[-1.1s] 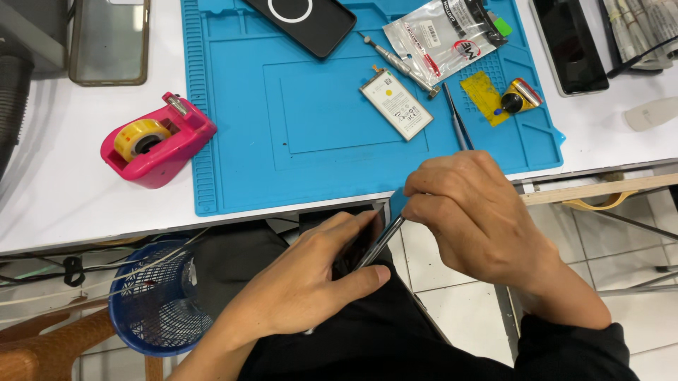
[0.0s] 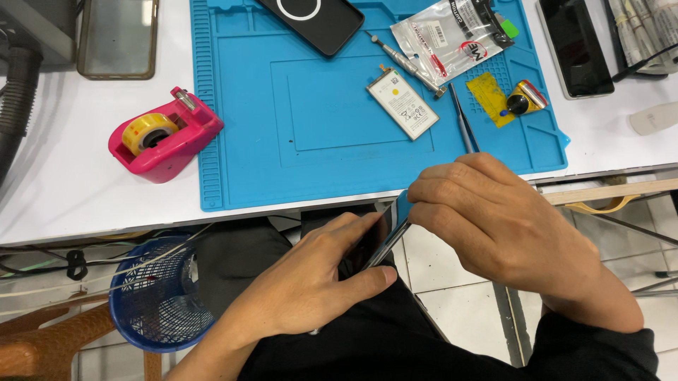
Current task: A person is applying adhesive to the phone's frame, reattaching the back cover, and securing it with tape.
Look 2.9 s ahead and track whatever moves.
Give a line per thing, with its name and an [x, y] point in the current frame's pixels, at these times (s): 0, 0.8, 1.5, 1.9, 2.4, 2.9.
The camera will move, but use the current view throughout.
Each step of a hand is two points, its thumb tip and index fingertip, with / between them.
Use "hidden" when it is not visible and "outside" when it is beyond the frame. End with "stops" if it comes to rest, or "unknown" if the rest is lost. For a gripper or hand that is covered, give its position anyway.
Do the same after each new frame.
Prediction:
smartphone with silver frame: [373, 243] [382, 238] [387, 244] stops
left hand: [393, 279]/[395, 243] [399, 284]/[368, 204] [396, 293]/[370, 204] stops
right hand: [437, 208]/[417, 218] [404, 242]/[389, 182] [429, 252]/[390, 192] [423, 251]/[389, 196] [421, 254]/[388, 195] [422, 252]/[384, 191]

